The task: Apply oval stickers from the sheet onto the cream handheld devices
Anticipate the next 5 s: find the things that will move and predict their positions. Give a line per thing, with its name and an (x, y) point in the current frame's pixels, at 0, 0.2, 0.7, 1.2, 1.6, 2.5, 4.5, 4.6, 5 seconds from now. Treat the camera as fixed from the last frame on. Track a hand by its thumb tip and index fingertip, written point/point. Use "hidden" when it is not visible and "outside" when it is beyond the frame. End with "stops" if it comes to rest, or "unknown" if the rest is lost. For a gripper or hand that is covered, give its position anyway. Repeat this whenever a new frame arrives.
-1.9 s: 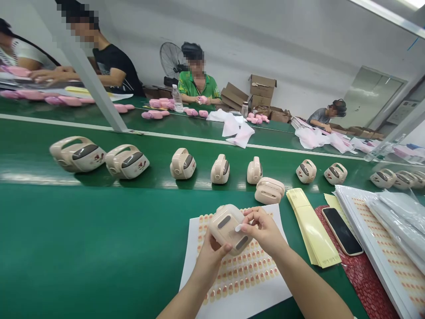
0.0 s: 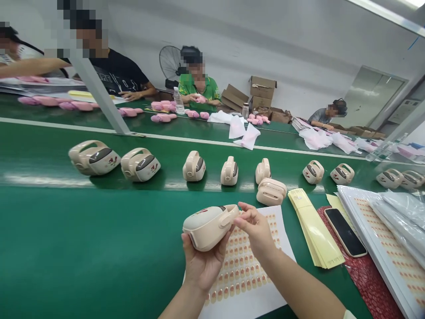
cream handheld device: (209, 228) (209, 228) (210, 231) (210, 229) (241, 240) (244, 241) (307, 173) stops
cream handheld device: (263, 171) (263, 171) (263, 171) (263, 171) (263, 171) (263, 171) (268, 155) (263, 156) (228, 239)
left hand: (181, 231)/(209, 209) (183, 232)/(210, 210) (182, 234)/(213, 214) (192, 239)/(205, 216) (245, 261)/(234, 222) (242, 264)/(234, 223) (229, 234)/(248, 240) (229, 234)/(248, 240) (197, 239)/(220, 224)
right hand: (236, 217)/(241, 222) (226, 220)/(232, 225) (223, 227)/(230, 217) (253, 209)/(253, 210) (244, 225)/(247, 226) (242, 243)/(239, 224) (281, 167)/(279, 162) (280, 169)/(276, 163) (258, 212)/(254, 199)

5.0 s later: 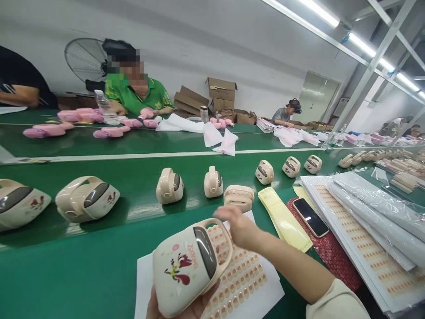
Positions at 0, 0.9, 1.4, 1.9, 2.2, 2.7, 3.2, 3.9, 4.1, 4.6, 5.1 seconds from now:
cream handheld device: (189, 266) (184, 264) (186, 262) (187, 262) (183, 262) (166, 267) (154, 266) (159, 268) (159, 268) (168, 264) (171, 263)
left hand: (145, 281)/(182, 249) (159, 269)/(177, 246) (180, 260)/(185, 244) (179, 260)/(185, 248) (158, 264)/(170, 246) (126, 287)/(147, 250) (115, 283)/(157, 238) (129, 275)/(163, 240) (132, 273)/(163, 241) (141, 273)/(170, 242) (143, 271)/(174, 242)
right hand: (226, 222)/(219, 210) (258, 192)/(261, 197) (198, 254)/(207, 254) (204, 256)/(207, 257) (252, 198)/(255, 200) (272, 181)/(273, 180) (221, 230)/(216, 226) (180, 259)/(190, 262) (181, 258)/(191, 261) (194, 243)/(201, 223) (217, 223)/(218, 225)

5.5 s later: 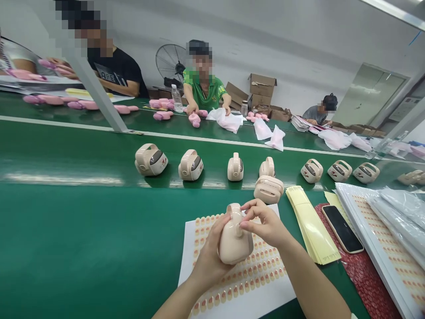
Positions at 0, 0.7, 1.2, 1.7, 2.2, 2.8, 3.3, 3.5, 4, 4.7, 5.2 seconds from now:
cream handheld device: (235, 237) (237, 239) (236, 240) (240, 243) (240, 239) (226, 232) (220, 229) (222, 230) (237, 237) (239, 244) (238, 246)
left hand: (238, 252)/(230, 217) (238, 256)/(231, 219) (238, 258)/(229, 220) (238, 259)/(234, 222) (240, 253)/(237, 223) (229, 240)/(220, 216) (226, 232)/(218, 215) (225, 233)/(220, 216) (231, 247)/(232, 221) (240, 260)/(236, 222) (238, 266)/(238, 223)
right hand: (238, 224)/(244, 227) (237, 232)/(239, 237) (248, 229)/(234, 209) (240, 221)/(234, 208) (244, 239)/(236, 205) (235, 228)/(233, 216) (235, 225)/(228, 223) (236, 225)/(233, 224) (243, 229)/(247, 230) (249, 232)/(244, 236) (246, 230)/(241, 225)

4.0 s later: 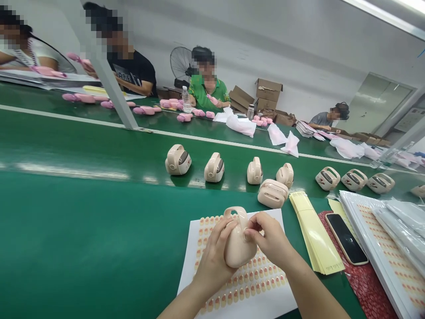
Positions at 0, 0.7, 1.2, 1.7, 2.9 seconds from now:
cream handheld device: (240, 240) (242, 247) stops
left hand: (233, 250)/(236, 223) (242, 264)/(240, 224) (240, 270)/(242, 226) stops

